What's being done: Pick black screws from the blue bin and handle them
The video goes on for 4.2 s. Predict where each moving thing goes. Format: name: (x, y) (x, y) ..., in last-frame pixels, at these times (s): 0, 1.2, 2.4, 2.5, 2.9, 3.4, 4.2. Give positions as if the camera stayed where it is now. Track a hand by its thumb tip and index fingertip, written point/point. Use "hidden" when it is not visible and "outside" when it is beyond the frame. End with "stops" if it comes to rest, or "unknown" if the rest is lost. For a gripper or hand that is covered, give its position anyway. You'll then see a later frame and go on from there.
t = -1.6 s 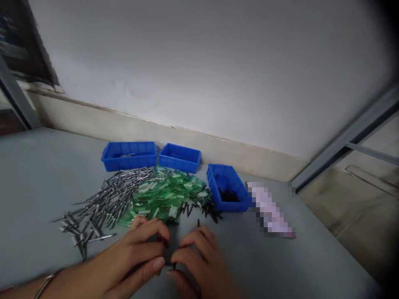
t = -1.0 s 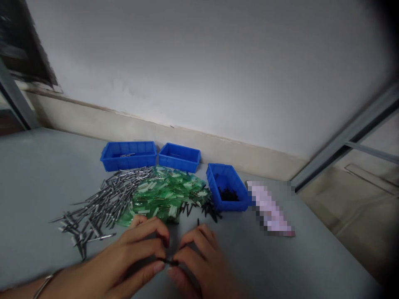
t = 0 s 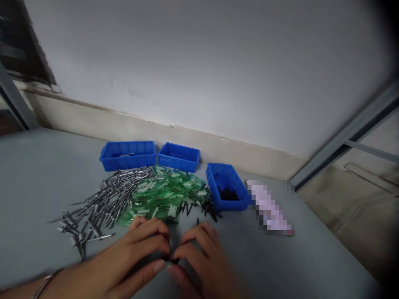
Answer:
left hand: (158, 265)/(172, 262) (152, 259)/(173, 247) (154, 257)/(172, 251) stops
right hand: (172, 268)/(176, 262) (274, 188)/(274, 188) (265, 185)/(260, 181) (263, 185)/(258, 177) (259, 187)/(255, 176) (262, 187)/(257, 176) unknown

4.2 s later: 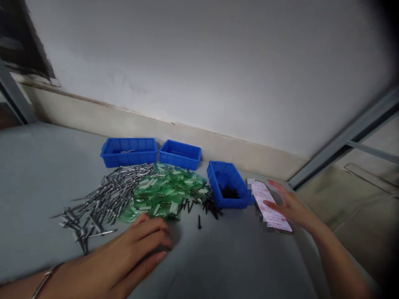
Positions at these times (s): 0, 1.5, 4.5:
left hand: (156, 255)/(175, 249) (160, 245)/(176, 239) (160, 248)/(174, 250)

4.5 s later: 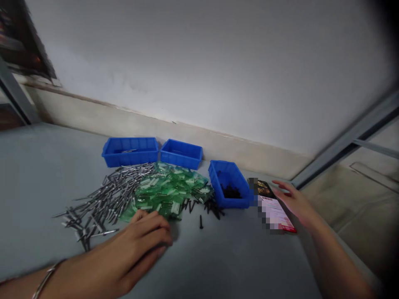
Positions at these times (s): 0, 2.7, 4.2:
right hand: (273, 188)/(271, 183) (281, 190)/(278, 174) (276, 179)/(272, 179)

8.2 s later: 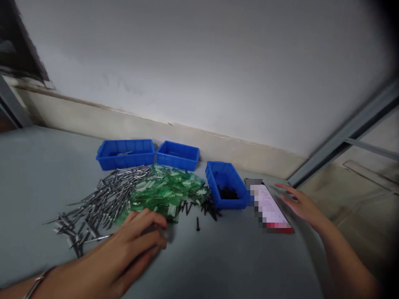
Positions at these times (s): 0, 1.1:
right hand: (279, 194)/(274, 187) (270, 198)/(270, 186)

